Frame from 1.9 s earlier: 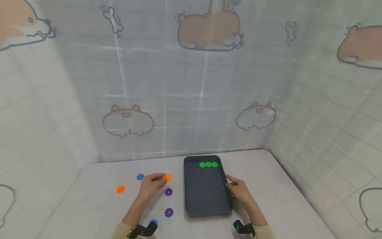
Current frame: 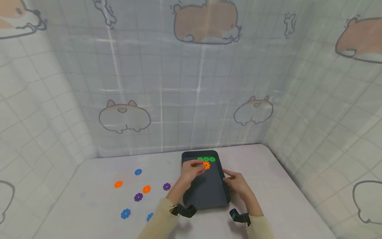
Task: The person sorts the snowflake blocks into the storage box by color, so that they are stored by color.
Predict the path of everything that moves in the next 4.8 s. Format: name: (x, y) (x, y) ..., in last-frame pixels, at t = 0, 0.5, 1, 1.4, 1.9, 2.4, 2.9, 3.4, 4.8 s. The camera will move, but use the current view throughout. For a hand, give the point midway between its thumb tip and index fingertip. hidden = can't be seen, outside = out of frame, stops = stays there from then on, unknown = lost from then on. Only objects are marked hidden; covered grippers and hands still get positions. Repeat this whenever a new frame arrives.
orange snowflake block: (206, 165) (212, 162) (215, 163) (214, 164) stops
left hand: (200, 166) (206, 163) (209, 163) (208, 163) (209, 164) stops

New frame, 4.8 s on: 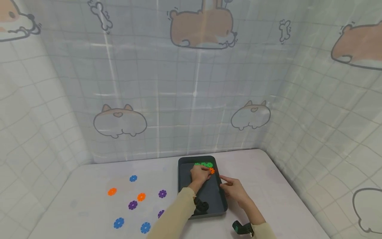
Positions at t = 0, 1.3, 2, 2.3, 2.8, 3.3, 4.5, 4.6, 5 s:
orange snowflake block: (112, 191) (112, 191) (112, 191) (112, 191) (111, 191) (111, 191) (116, 187) (119, 186) (131, 183)
left hand: (205, 172) (205, 173) (188, 167) (159, 169) (115, 182) (104, 191) (107, 189) (110, 188) (122, 184)

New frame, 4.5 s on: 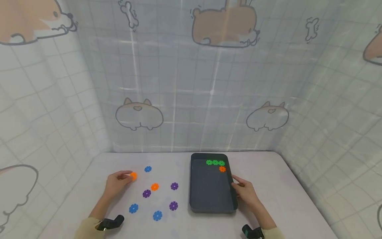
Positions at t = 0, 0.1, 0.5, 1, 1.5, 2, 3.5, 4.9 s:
orange snowflake block: (133, 176) (136, 176) (146, 174) (163, 172) (177, 171) (192, 166) (215, 165) (215, 168)
left hand: (125, 177) (128, 176) (139, 174) (156, 173) (170, 171) (186, 166) (209, 164) (209, 168)

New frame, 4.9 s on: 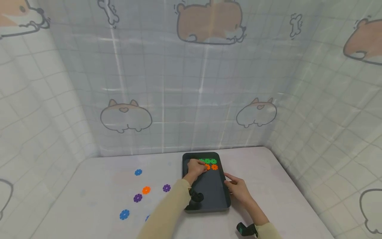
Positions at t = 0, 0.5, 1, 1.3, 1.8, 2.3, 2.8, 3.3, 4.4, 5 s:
left hand: (201, 167) (201, 167) (202, 167) (202, 168) (202, 168) (203, 168) (203, 170) (197, 163) (141, 186) (140, 192)

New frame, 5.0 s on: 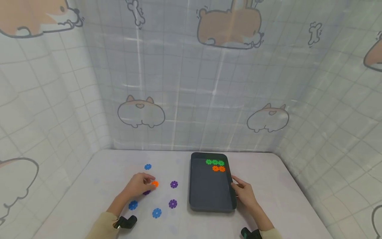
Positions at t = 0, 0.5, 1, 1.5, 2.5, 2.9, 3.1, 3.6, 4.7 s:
orange snowflake block: (155, 185) (155, 184) (172, 178) (186, 174) (204, 166) (206, 167) stops
left hand: (149, 186) (151, 184) (167, 178) (181, 173) (200, 166) (202, 166) stops

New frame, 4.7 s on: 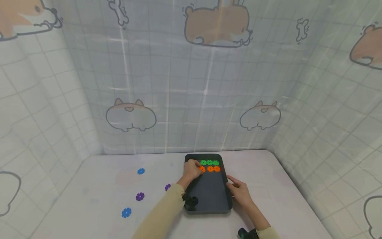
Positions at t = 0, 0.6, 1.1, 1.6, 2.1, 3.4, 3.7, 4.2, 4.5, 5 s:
left hand: (197, 170) (198, 171) (198, 171) (198, 170) (199, 171) (173, 176) (161, 180) (143, 186) (131, 193) (124, 206)

